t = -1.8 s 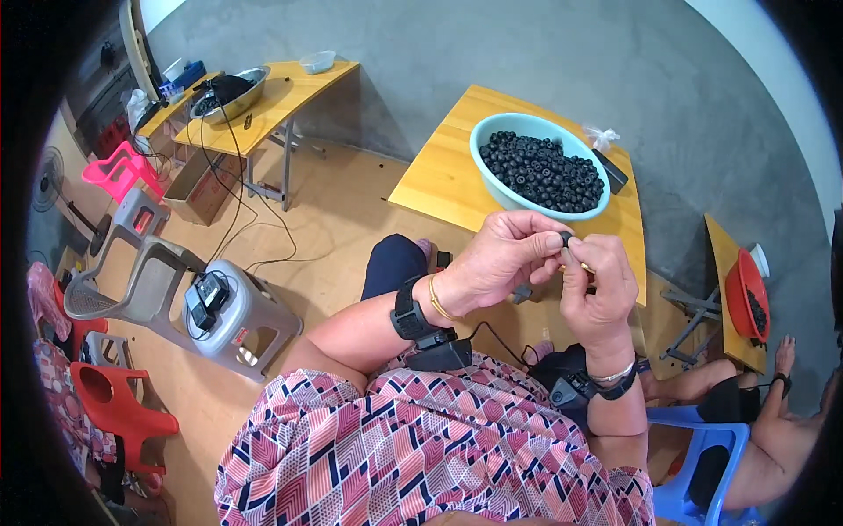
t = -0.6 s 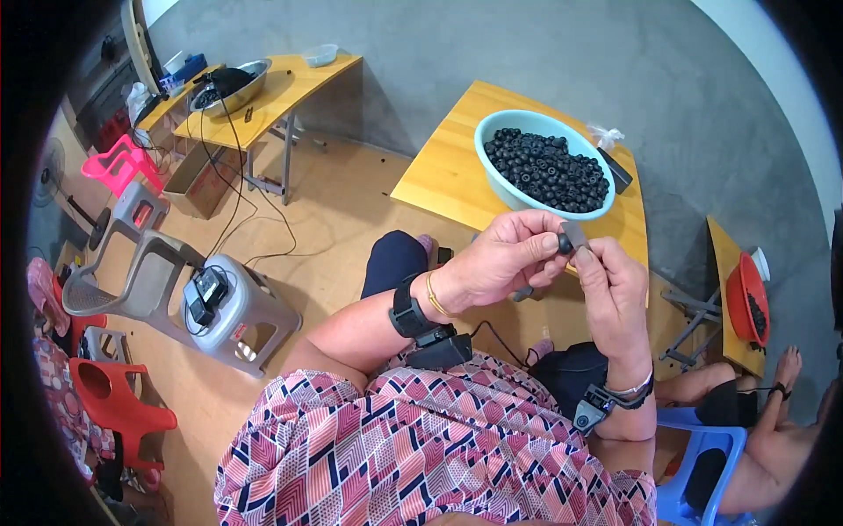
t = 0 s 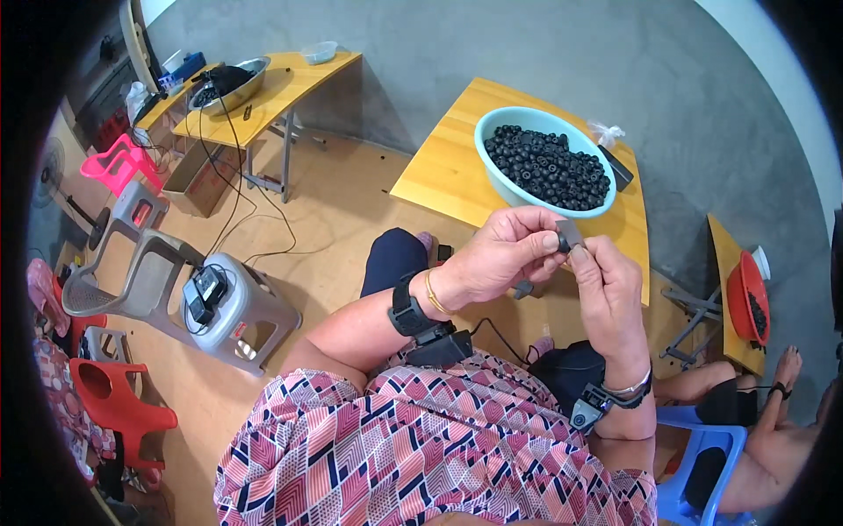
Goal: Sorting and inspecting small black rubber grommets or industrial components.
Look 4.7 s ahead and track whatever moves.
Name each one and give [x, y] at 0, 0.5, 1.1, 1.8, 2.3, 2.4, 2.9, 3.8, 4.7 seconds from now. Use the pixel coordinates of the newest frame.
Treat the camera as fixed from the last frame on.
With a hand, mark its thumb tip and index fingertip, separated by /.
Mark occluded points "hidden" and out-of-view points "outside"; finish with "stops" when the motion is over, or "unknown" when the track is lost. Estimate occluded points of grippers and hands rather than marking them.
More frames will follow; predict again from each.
small yellow-handled blade: [572, 238] [567, 251] [592, 274] [559, 282] [580, 245] [576, 244] [563, 249] [573, 243] [560, 253]
right hand: [576, 253]/[576, 267] [567, 266]/[566, 268] [567, 263]/[580, 248] [553, 271]/[560, 258] [577, 266]/[574, 269] [574, 262]/[571, 268] [565, 264]/[561, 270] [572, 261]/[567, 270] [555, 271]/[553, 277]

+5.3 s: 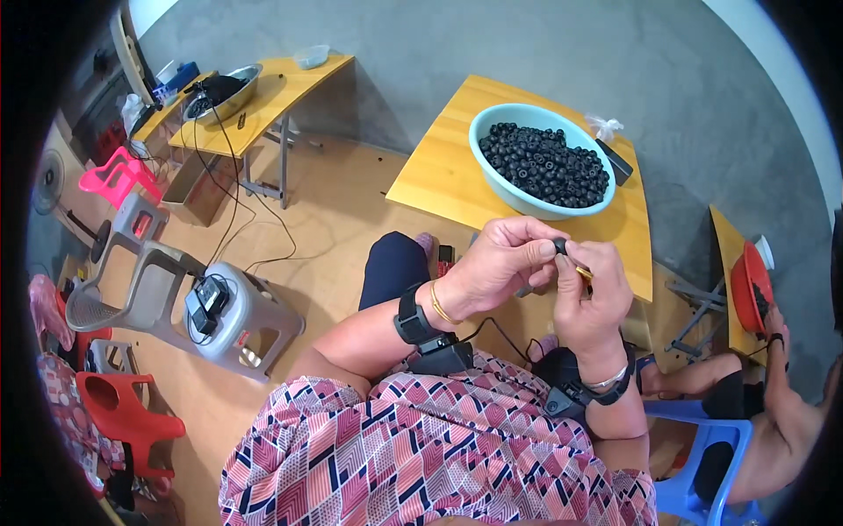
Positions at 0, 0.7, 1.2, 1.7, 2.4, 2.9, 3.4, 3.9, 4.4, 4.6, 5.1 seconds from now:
small yellow-handled blade: [584, 272] [576, 290] [681, 312] [677, 303] [594, 274] [597, 276] [589, 276] [596, 241] [576, 240] [574, 239] [569, 245]
black rubber grommet: [560, 246] [569, 277] hidden hidden hidden hidden hidden hidden hidden hidden hidden
black rubber grommet: hidden hidden hidden hidden [566, 257] [566, 253] [569, 240] [563, 243] [561, 245] stops
left hand: [548, 247]/[563, 242] [556, 271]/[565, 274] [508, 183]/[509, 175] [518, 174]/[516, 169] [551, 257]/[562, 244] [556, 252]/[571, 251] [555, 239]/[571, 236] [551, 238]/[570, 244] [549, 240]/[562, 243] [551, 241]/[561, 247] [553, 244]/[569, 249]
right hand: [561, 262]/[570, 250] [556, 285]/[566, 263] [672, 307]/[684, 306] [663, 302]/[663, 297] [567, 271]/[574, 245] [573, 267]/[577, 256] [574, 264]/[582, 253] [595, 261]/[588, 264] [583, 259]/[579, 267] [581, 257]/[577, 265] [574, 260]/[566, 269]

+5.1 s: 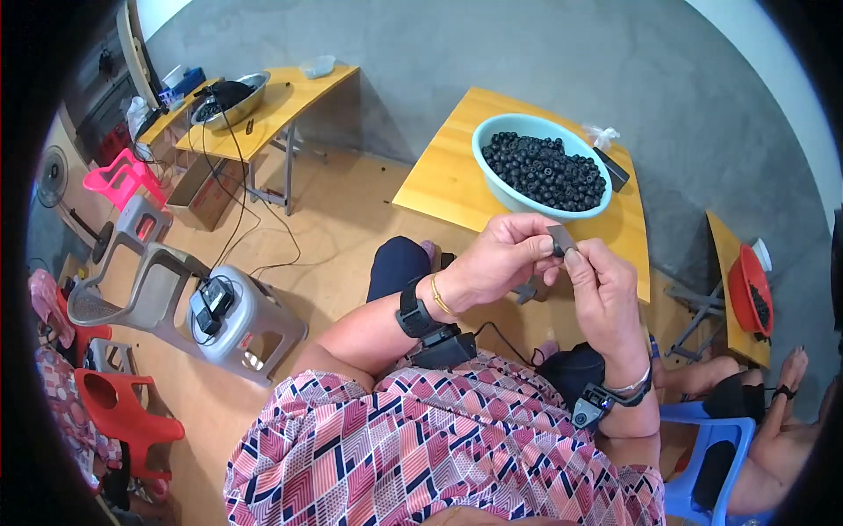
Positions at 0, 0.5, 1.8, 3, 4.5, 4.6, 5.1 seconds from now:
small yellow-handled blade: [565, 242] [572, 248] [581, 266] [618, 274] [626, 268] [623, 264] [606, 259]
black rubber grommet: [557, 247] [551, 243] [560, 250] [605, 257] hidden hidden hidden
black rubber grommet: hidden hidden hidden hidden [570, 224] [570, 229] [570, 249]
left hand: [550, 241]/[566, 247] [539, 237]/[559, 240] [550, 243]/[565, 246] [560, 252]/[571, 256] [556, 215]/[575, 224] [555, 221]/[574, 230] [561, 260]/[576, 247]
right hand: [570, 256]/[563, 265] [565, 267]/[560, 266] [562, 262]/[570, 241] [600, 268]/[607, 252] [605, 272]/[608, 266] [602, 268]/[606, 262] [573, 260]/[582, 258]

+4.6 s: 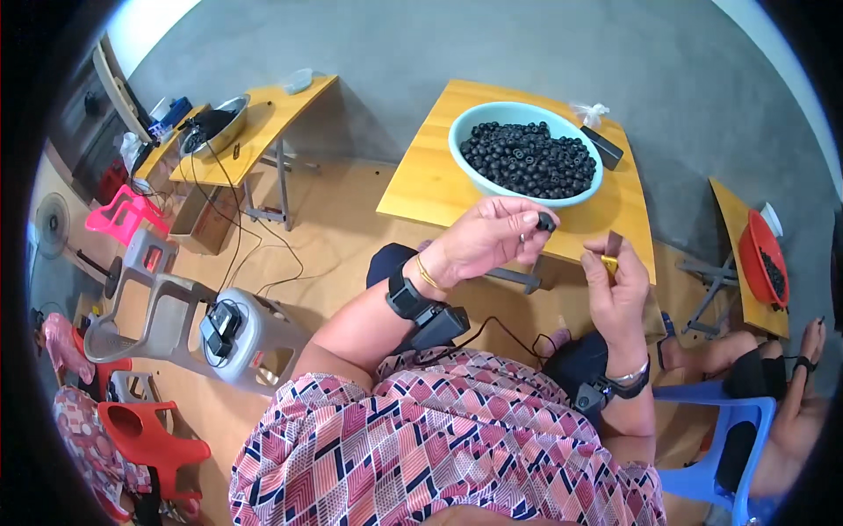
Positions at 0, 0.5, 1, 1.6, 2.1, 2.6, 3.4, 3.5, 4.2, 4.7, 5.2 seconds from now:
small yellow-handled blade: [611, 251] [586, 250] [584, 264] [591, 288] [578, 285] [589, 255] [552, 242] [549, 242] [544, 243] [540, 247] [540, 254]
black rubber grommet: [547, 221] [546, 243] [545, 256] [550, 260] [545, 248] [532, 238] [526, 246] [529, 247] stops
left hand: [529, 214]/[552, 221] [536, 257]/[553, 241] [537, 268]/[552, 253] [540, 267]/[553, 260] [536, 247]/[550, 250] [521, 236]/[541, 234] [513, 242]/[536, 248] [514, 241]/[534, 248] [515, 243]/[536, 244] [513, 247]/[536, 249] [520, 254]/[539, 253]
right hand: [589, 258]/[592, 251] [551, 255]/[560, 252] [563, 267]/[568, 246] [558, 276]/[556, 262] [554, 266]/[554, 257] [565, 249]/[576, 216] [553, 263]/[547, 268] [548, 262]/[544, 268] [541, 261]/[539, 264] [536, 266]/[535, 270] [528, 268]/[539, 275]

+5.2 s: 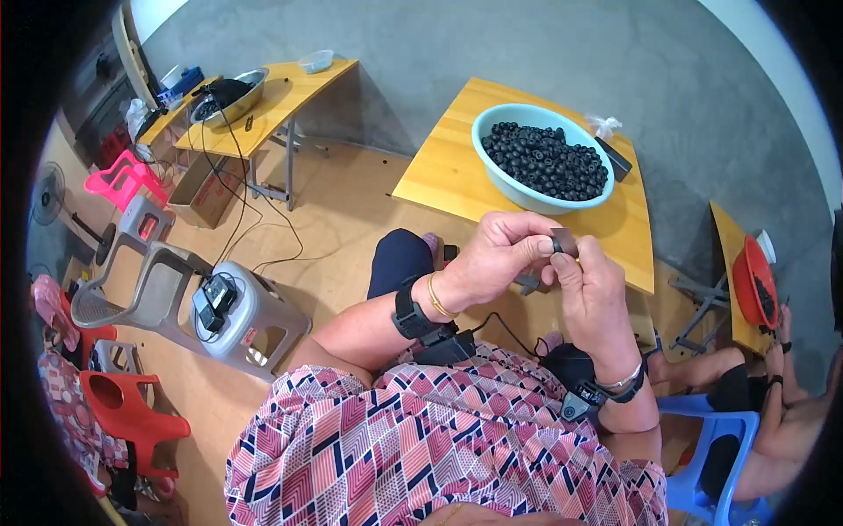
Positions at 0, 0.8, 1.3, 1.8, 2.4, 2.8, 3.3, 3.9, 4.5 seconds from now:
small yellow-handled blade: [566, 245] [569, 242] [568, 246] [592, 244] [571, 244] [569, 243] [564, 246] [556, 246] [594, 246]
left hand: [548, 243]/[564, 245] [551, 239]/[565, 239] [552, 240]/[567, 238] [541, 230]/[563, 233] [544, 237]/[561, 235] [542, 239]/[558, 241] [546, 243]/[559, 247] [545, 249]/[561, 243] [535, 232]/[558, 240]
right hand: [556, 257]/[563, 265] [561, 253]/[560, 255] [556, 258]/[558, 260] [587, 258]/[575, 258] [557, 255]/[558, 259] [554, 255]/[557, 258] [550, 258]/[560, 265] [547, 258]/[558, 266] [586, 257]/[577, 258]

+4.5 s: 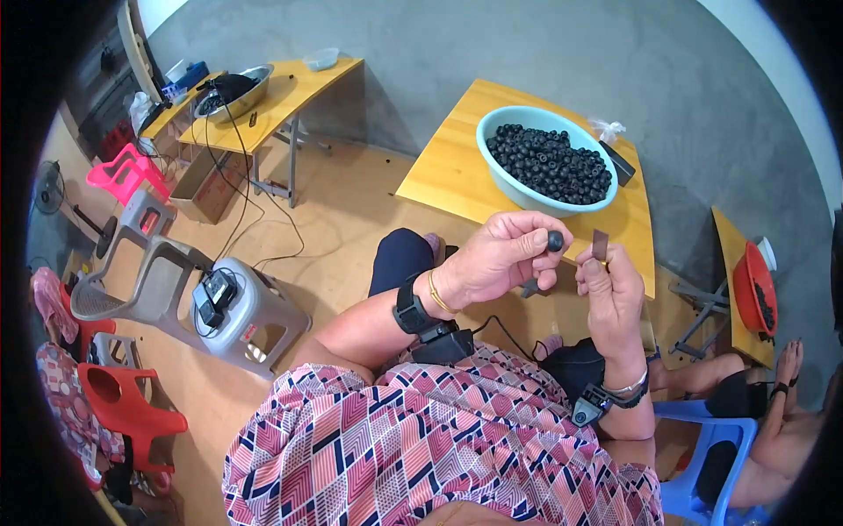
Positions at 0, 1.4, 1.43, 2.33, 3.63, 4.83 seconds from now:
small yellow-handled blade: [599, 249] [565, 249] [565, 249] [575, 253] [554, 251] [578, 276]
left hand: [541, 234]/[564, 242] [547, 248]/[568, 246] [547, 247]/[568, 246] [538, 235]/[559, 238] [550, 251]/[567, 247] [543, 243]/[558, 240]
right hand: [591, 260]/[582, 260] [554, 263]/[565, 270] [553, 264]/[564, 271] [569, 268]/[565, 270] [554, 269]/[555, 269] [564, 265]/[568, 247]

